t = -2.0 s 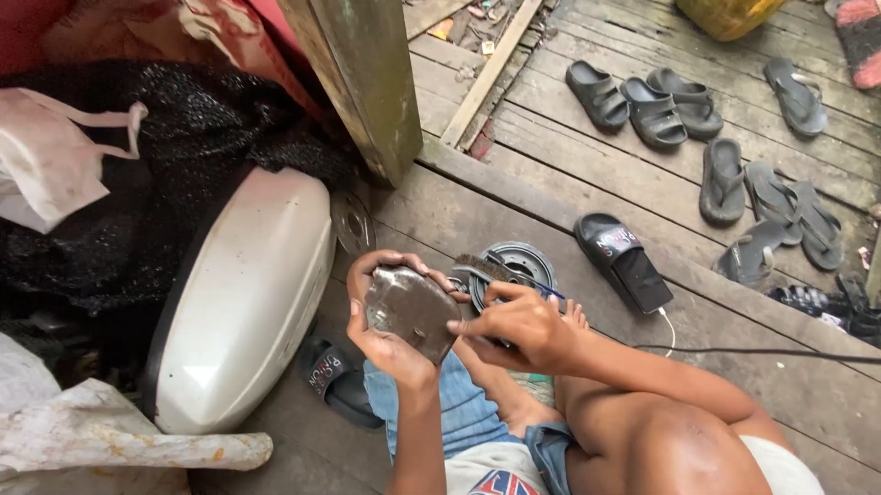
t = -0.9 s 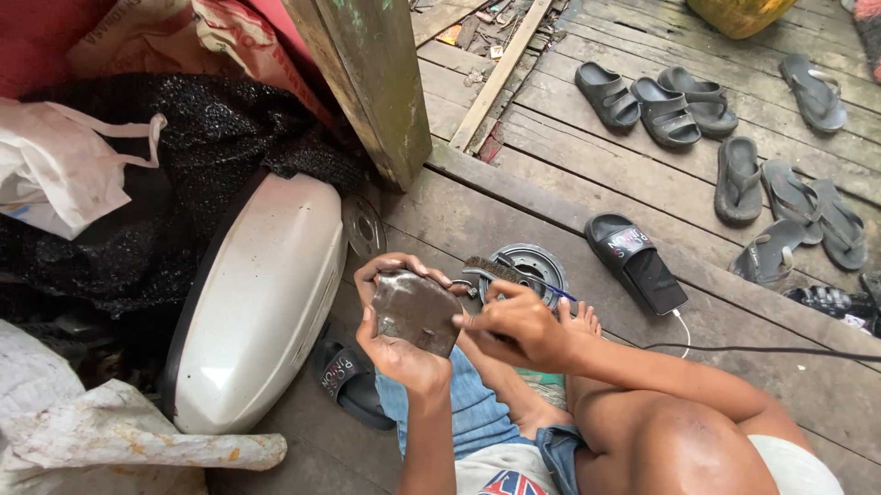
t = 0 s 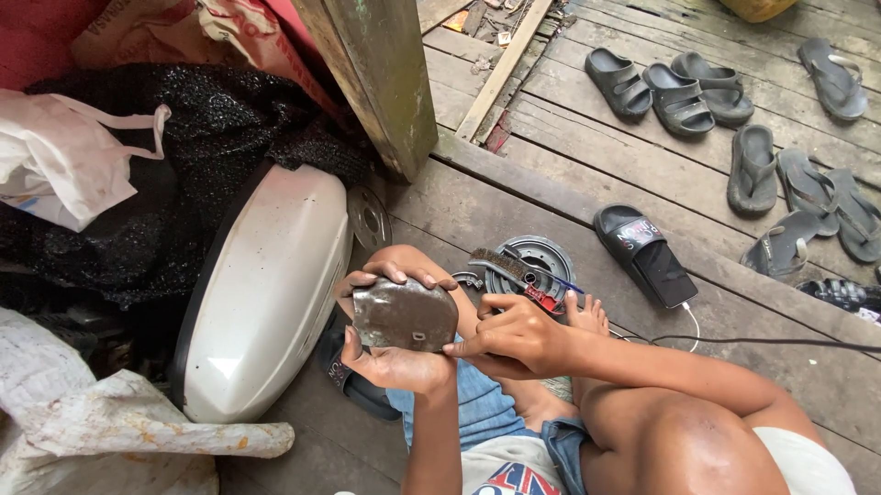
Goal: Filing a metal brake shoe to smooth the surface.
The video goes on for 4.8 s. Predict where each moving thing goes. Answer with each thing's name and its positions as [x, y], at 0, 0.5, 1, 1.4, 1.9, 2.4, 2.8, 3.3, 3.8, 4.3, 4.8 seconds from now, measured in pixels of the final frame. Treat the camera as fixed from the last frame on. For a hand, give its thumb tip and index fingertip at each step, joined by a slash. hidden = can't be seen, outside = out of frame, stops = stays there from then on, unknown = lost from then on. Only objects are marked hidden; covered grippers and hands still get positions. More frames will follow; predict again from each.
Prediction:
curved metal brake shoe: [405, 316] [406, 317] [404, 314] [403, 318] [402, 314] [401, 310] [402, 307] [394, 302] [399, 311] [455, 284] [494, 212]
thin dark metal file: hidden hidden hidden hidden hidden hidden hidden [475, 348] [473, 295] [494, 277] [525, 212]
left hand: [347, 331]/[370, 281] [350, 334]/[373, 285] [351, 326]/[372, 281] [349, 331]/[370, 286] [349, 326]/[369, 283] [347, 321]/[370, 278] [348, 318]/[373, 274] [341, 312]/[367, 270] [360, 314]/[371, 276] [394, 327]/[411, 266] [404, 349]/[374, 329]
right hand: [463, 352]/[452, 353] [472, 328]/[465, 319] [459, 354]/[445, 348] [464, 332]/[453, 326] [453, 344]/[443, 345] [451, 347]/[437, 341] [457, 336]/[446, 332] [446, 335]/[456, 343] [467, 281]/[453, 289] [492, 301]/[476, 273] [513, 225]/[510, 211]

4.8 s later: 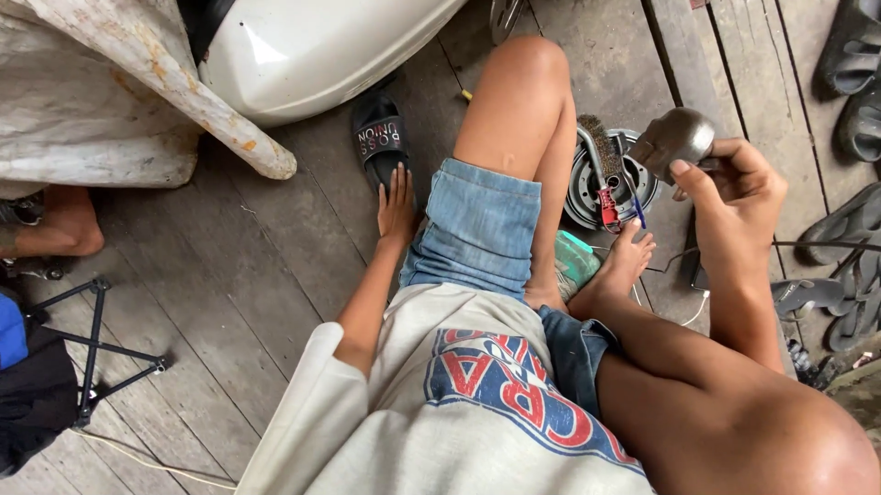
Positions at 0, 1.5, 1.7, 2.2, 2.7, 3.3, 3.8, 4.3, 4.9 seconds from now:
curved metal brake shoe: [674, 143] [722, 186] [724, 206] [765, 198] [760, 214] [617, 249] [617, 272] [600, 262] [618, 287]
thin dark metal file: [710, 166] [759, 202] [758, 221] hidden hidden [666, 262] [745, 269] [821, 262] [639, 267]
left hand: [421, 206]/[407, 170] [432, 197]/[429, 162] [410, 195]/[422, 164] [364, 197]/[387, 184] [337, 146]/[352, 138] [588, 235]/[649, 202] [599, 211]/[719, 235] [574, 219]/[635, 213] [582, 239]/[625, 246]
right hand: [682, 171]/[694, 154] [731, 219]/[741, 198] [736, 234]/[748, 214] [757, 227]/[780, 213] [757, 266]/[781, 258] [649, 306]/[651, 300] [726, 285]/[713, 286] [772, 273]/[738, 271] [659, 272]/[643, 265]

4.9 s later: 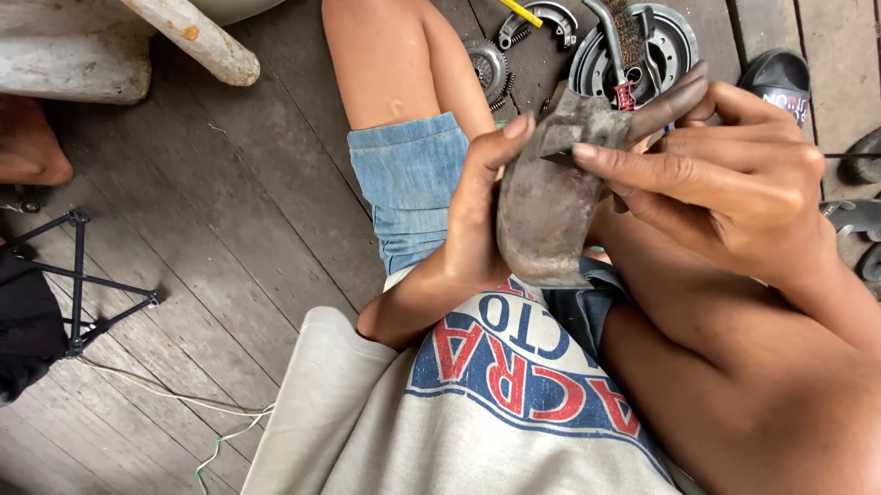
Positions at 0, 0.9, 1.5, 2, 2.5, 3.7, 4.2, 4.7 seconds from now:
curved metal brake shoe: [556, 190] [571, 224] [576, 220] [555, 175] [537, 173] [514, 186] [508, 194] [509, 196]
thin dark metal file: [585, 164] [580, 189] [558, 223] [546, 156] [555, 178] hidden [568, 222] [568, 211]
left hand: [512, 126]/[569, 135] [539, 150]/[608, 163] [537, 154]/[602, 170] [526, 94]/[614, 40] [502, 100]/[606, 79] [460, 131]/[596, 77] [465, 141]/[585, 84] [460, 150]/[588, 93]
right hand: [611, 169]/[588, 159] [622, 207]/[602, 186] [610, 236]/[583, 223] [599, 176]/[563, 155] [596, 171]/[566, 180] [616, 217]/[591, 208] [611, 219]/[589, 205] [609, 207]/[583, 210]

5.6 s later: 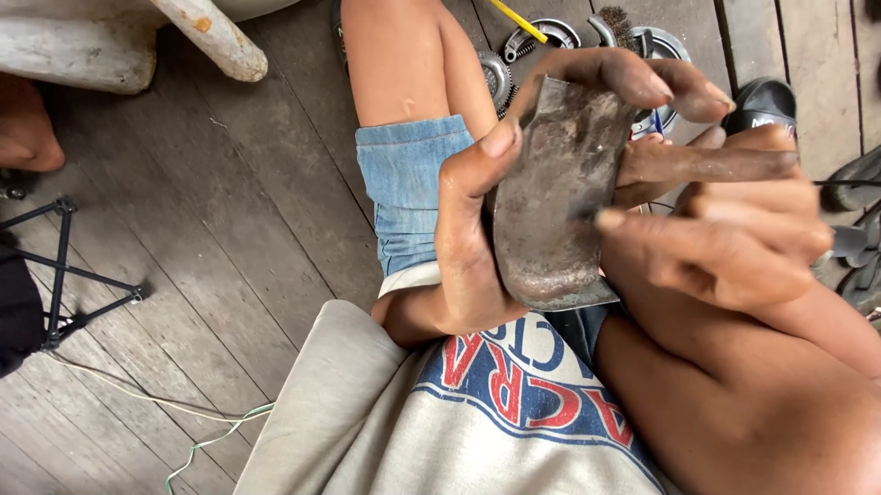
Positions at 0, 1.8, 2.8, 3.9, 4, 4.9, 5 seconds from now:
curved metal brake shoe: [557, 195] [556, 194] [606, 238] [817, 245] [848, 233] [649, 121] [600, 110]
thin dark metal file: [589, 216] [568, 255] [656, 193] hidden hidden hidden hidden
left hand: [498, 140]/[594, 97] [499, 156]/[620, 109] [508, 155]/[773, 90] [868, 180]/outside outside [663, 65]/[710, 75] [611, 62]/[647, 73]
right hand: [637, 237]/[607, 223] [607, 232]/[593, 250] [718, 194]/[675, 201] outside outside [819, 163]/[878, 176] [744, 129]/[798, 121]

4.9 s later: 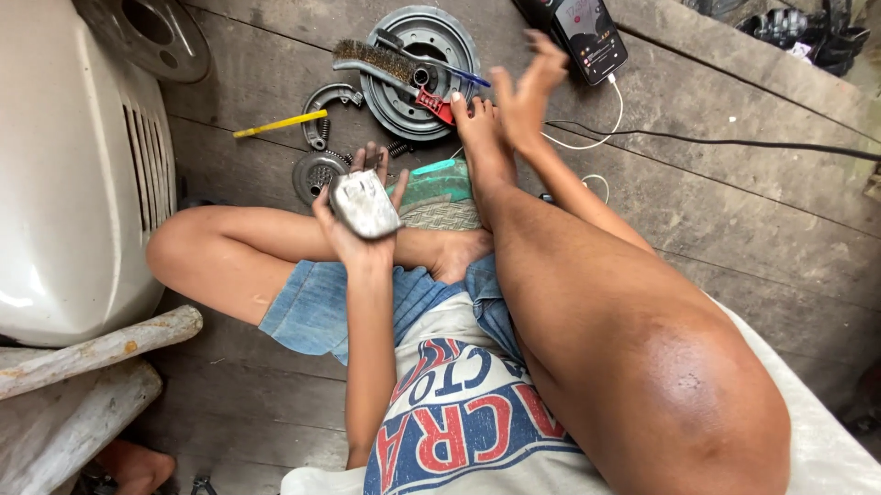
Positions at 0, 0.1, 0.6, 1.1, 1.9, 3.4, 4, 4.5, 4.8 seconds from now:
curved metal brake shoe: [365, 205] [351, 218] [344, 227] [346, 228] [352, 221] [354, 221] [351, 225] [353, 219] [353, 218]
thin dark metal file: hidden hidden hidden [365, 206] [365, 232] [360, 218] [356, 215] [359, 235] [358, 234]
left hand: [324, 186]/[357, 147] [315, 202]/[345, 170] [313, 205]/[352, 187] [304, 211]/[339, 183] [324, 204]/[349, 189] [323, 206]/[346, 200] stops
right hand: [492, 70]/[529, 32] [425, 122]/[441, 82] [385, 181]/[375, 182] [374, 209]/[364, 196] [372, 230]/[365, 226] [369, 225]/[361, 223] [367, 223]/[357, 219] [371, 237]/[363, 233] [372, 235]/[362, 230]

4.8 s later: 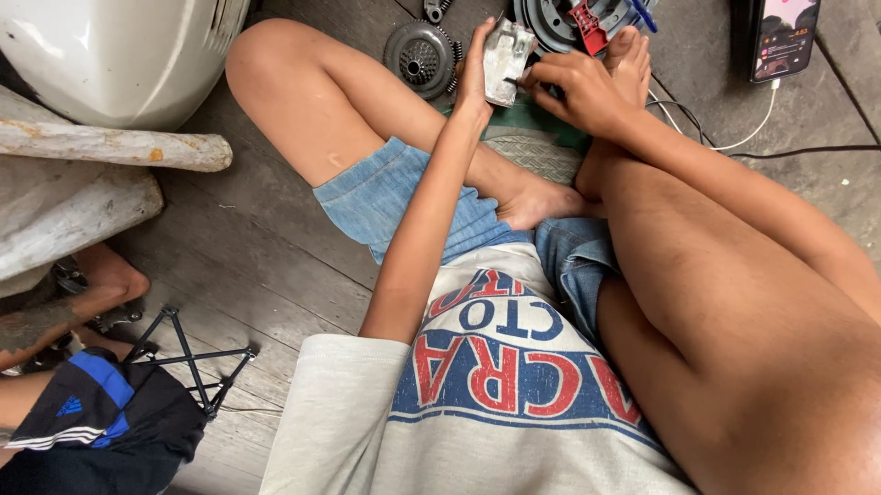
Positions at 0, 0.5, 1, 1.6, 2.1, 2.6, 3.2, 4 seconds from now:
right hand: [537, 92]/[530, 80] [533, 99]/[528, 89] [534, 100]/[528, 90] [530, 101]/[524, 95] [527, 93]/[522, 84] [524, 97]/[514, 89] [522, 86]/[513, 80] [518, 82]/[511, 77]

